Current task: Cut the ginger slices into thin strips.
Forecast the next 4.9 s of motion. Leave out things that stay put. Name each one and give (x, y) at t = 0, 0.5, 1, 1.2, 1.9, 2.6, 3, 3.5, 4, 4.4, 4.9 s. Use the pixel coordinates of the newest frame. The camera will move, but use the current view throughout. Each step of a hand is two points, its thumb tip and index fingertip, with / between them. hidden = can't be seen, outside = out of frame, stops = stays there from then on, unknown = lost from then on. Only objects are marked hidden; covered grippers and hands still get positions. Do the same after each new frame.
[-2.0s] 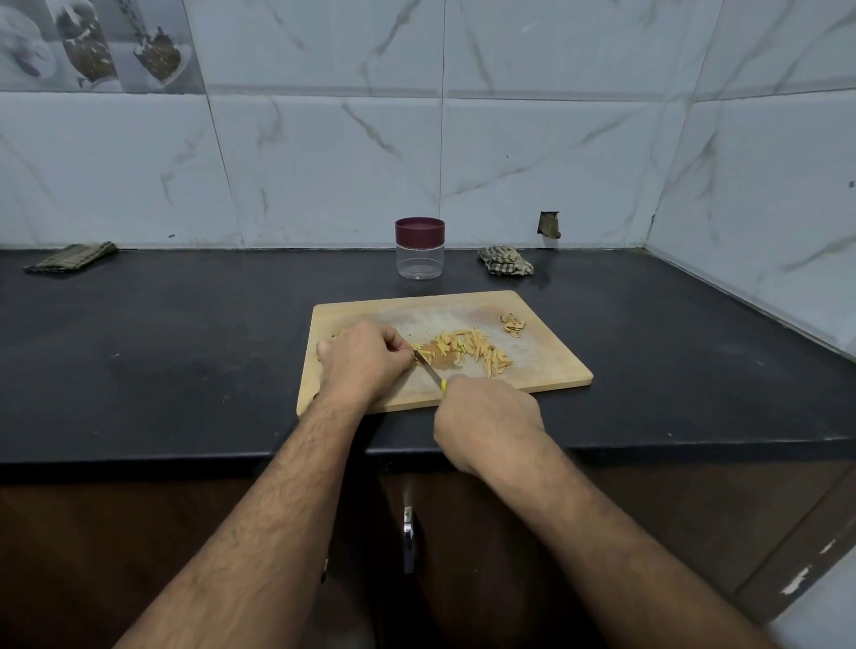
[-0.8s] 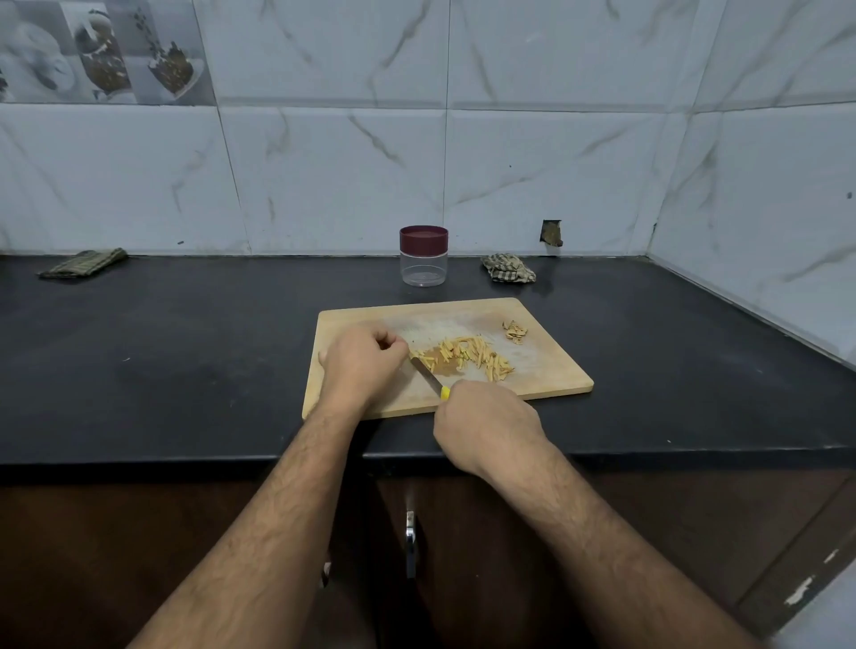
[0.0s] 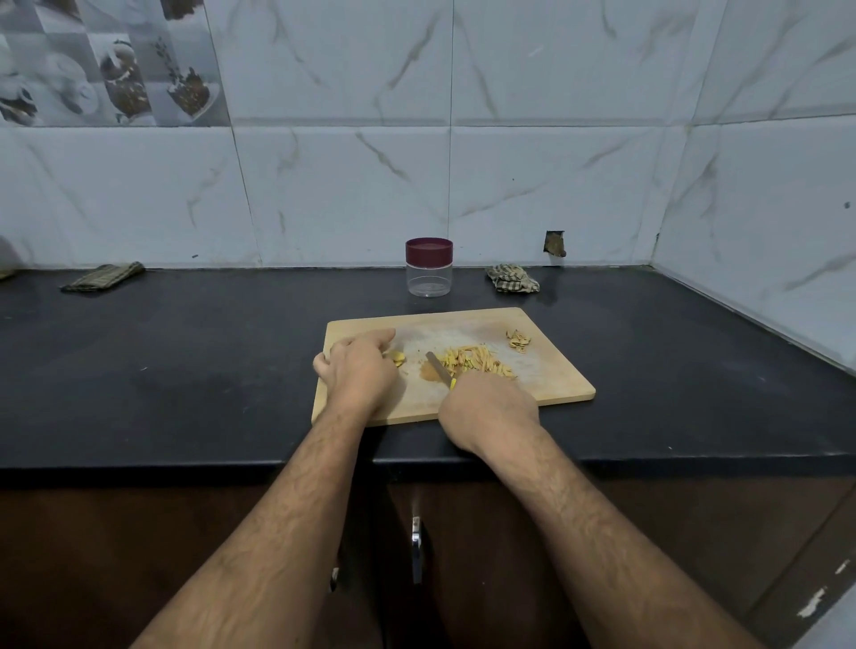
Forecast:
small knife with yellow handle: (445, 376) (444, 377) (449, 376) (449, 375) (455, 384) (447, 381) (446, 379) (439, 378) (437, 377) (449, 395) (444, 381)
yellow ginger slice: (399, 357) (399, 357) (399, 354) (402, 352) (420, 371) stops
left hand: (379, 358)/(390, 330) (375, 359)/(397, 333) (381, 341)/(392, 348) (382, 343)/(395, 351) (407, 372)/(411, 373) (424, 369)/(410, 374) (417, 370)/(421, 362) (422, 376)/(416, 374) (416, 374)/(414, 375) (415, 370)/(417, 375) (414, 370)/(420, 371)
right hand: (464, 399)/(460, 401) (462, 396)/(461, 397) (463, 393)/(464, 396) (463, 394)/(464, 398) (471, 406)/(470, 414) (466, 406)/(464, 417) (460, 401)/(459, 407) (461, 412)/(454, 412) (455, 408)/(451, 402) (471, 439)/(465, 427) (465, 411)/(458, 407)

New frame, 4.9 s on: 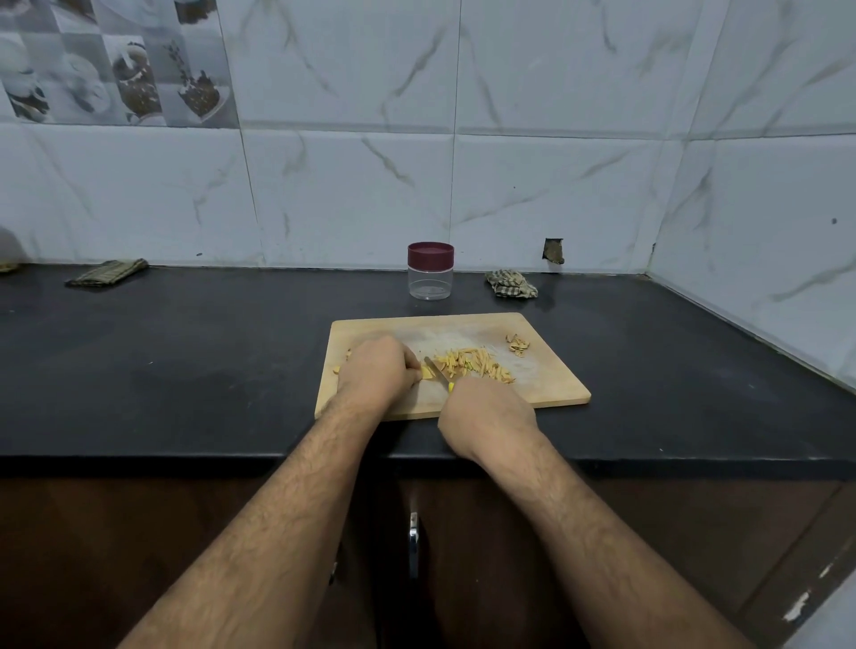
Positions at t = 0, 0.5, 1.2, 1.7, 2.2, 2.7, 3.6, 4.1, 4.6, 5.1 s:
small knife with yellow handle: (444, 380) (437, 379) (448, 389) (435, 378) (452, 397) (436, 380) (439, 385) (432, 378) (448, 388) (432, 384)
right hand: (464, 410)/(458, 406) (454, 404)/(450, 402) (465, 420)/(462, 416) (453, 407)/(447, 403) (475, 434)/(467, 425) (454, 406)/(448, 401) (456, 410)/(452, 408) (447, 411)/(445, 404) (466, 418)/(462, 419) (450, 420)/(445, 410)

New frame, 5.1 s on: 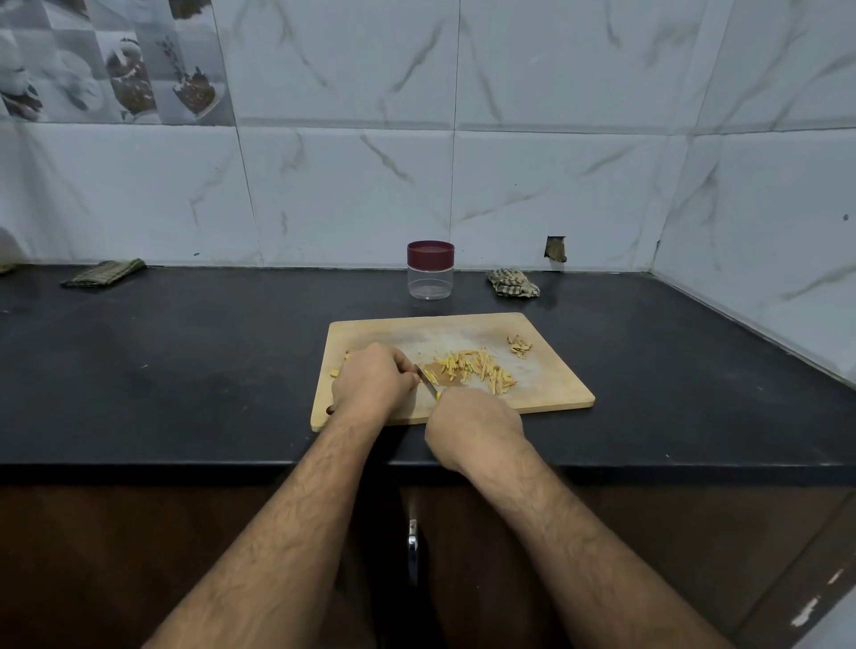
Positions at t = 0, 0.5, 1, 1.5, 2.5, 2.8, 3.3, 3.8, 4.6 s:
small knife with yellow handle: (432, 388) (450, 399) (436, 391) (442, 405) (463, 389) (468, 386) (453, 363) stops
left hand: (413, 372)/(412, 378) (405, 370)/(412, 382) (406, 370)/(408, 378) (406, 367)/(407, 377) (387, 356)/(395, 350) (387, 353)/(394, 355) (382, 355)/(393, 349) (375, 339)/(387, 331) (398, 353)/(403, 354)
right hand: (451, 426)/(445, 415) (467, 430)/(463, 430) (453, 413)/(450, 413) (463, 443)/(459, 436) (484, 410)/(478, 419) (492, 408)/(487, 417) (470, 381)/(470, 387) (471, 387)/(469, 396) (468, 384)/(471, 395)

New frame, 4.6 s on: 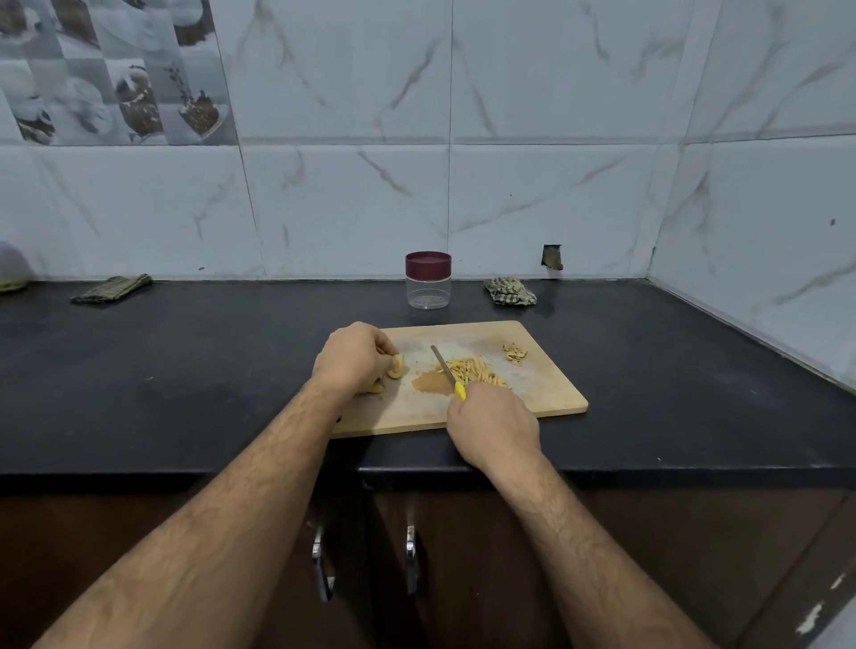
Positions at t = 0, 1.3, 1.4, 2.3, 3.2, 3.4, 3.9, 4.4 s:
small knife with yellow handle: (451, 376) (440, 392) (443, 395) (437, 395) (438, 395) (448, 410) (446, 399) (439, 396)
yellow ginger slice: (396, 363) (424, 387) stops
left hand: (395, 361)/(400, 362) (417, 383)/(424, 389) (413, 381)/(422, 389) (417, 381)/(423, 383) (412, 391)/(419, 394) (414, 389)/(419, 393) (414, 387)/(419, 392) (415, 382)/(422, 386)
right hand: (462, 390)/(466, 401) (464, 419)/(457, 413) (470, 430)/(462, 420) (458, 428)/(454, 421) (454, 420)/(454, 420) (462, 436)/(464, 440) (458, 419)/(459, 429) (452, 413)/(452, 423)

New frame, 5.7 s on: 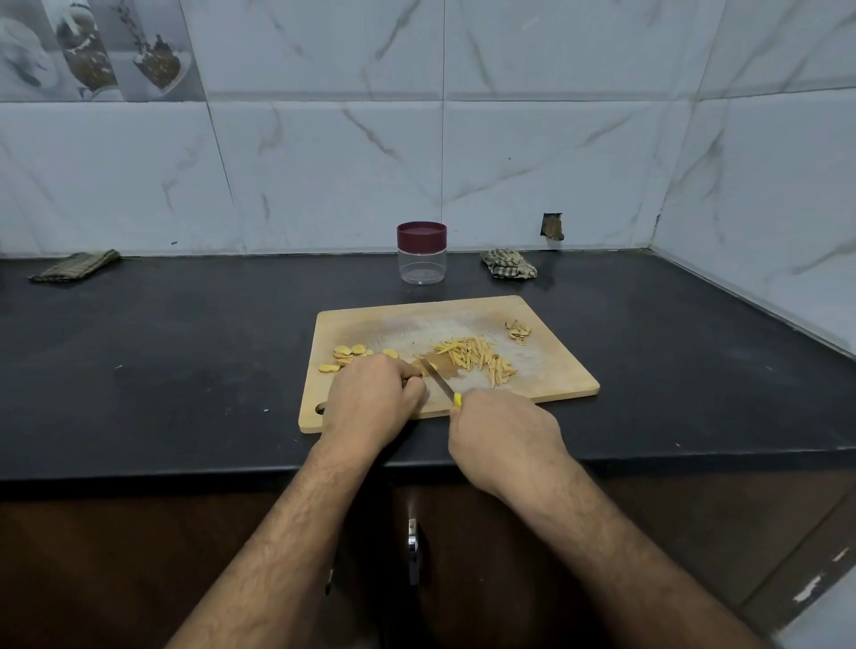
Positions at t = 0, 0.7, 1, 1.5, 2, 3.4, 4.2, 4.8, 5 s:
small knife with yellow handle: (448, 389) (455, 404) (447, 388) (437, 389) (458, 402) (466, 371) (433, 350) (439, 350) (444, 344)
yellow ginger slice: (391, 353) (391, 353) (391, 353) (391, 353) (391, 353) (391, 353) (391, 353) (406, 350) (418, 353)
left hand: (410, 375)/(418, 382) (404, 369)/(417, 368) (403, 372)/(419, 365) (401, 371)/(415, 365) (402, 371)/(415, 369) (377, 350)/(382, 335) (373, 340)/(369, 328) (405, 342)/(408, 341) (413, 347)/(416, 342)
right hand: (461, 418)/(464, 422) (468, 435)/(471, 438) (460, 414)/(464, 423) (455, 423)/(452, 419) (474, 430)/(482, 447) (479, 387)/(485, 402) (447, 369)/(451, 390) (457, 371)/(455, 387) (447, 363)/(456, 383)

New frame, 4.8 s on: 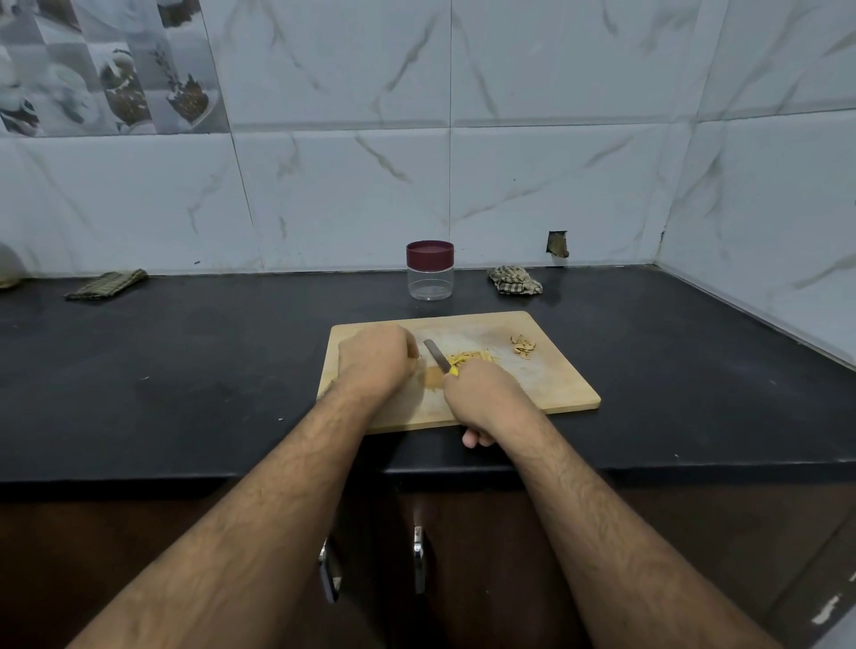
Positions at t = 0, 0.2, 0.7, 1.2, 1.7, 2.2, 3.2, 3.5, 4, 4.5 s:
small knife with yellow handle: (444, 363) (449, 357) (445, 377) (435, 377) (432, 374) (424, 371) (422, 372) (420, 371) (433, 377) (421, 372)
yellow ginger slice: (413, 363) (424, 366) (418, 372) stops
left hand: (412, 355)/(415, 354) (420, 360)/(423, 355) (402, 356)/(400, 345) (416, 365)/(413, 369) (412, 365)/(421, 369) (412, 368)/(420, 368) stops
right hand: (462, 383)/(460, 399) (452, 375)/(460, 394) (466, 394)/(437, 359) (456, 394)/(429, 366) (455, 391)/(429, 363) (455, 399)/(423, 368) (454, 399)/(425, 359) (453, 403)/(425, 378) (461, 409)/(435, 365) (451, 399)/(422, 368)

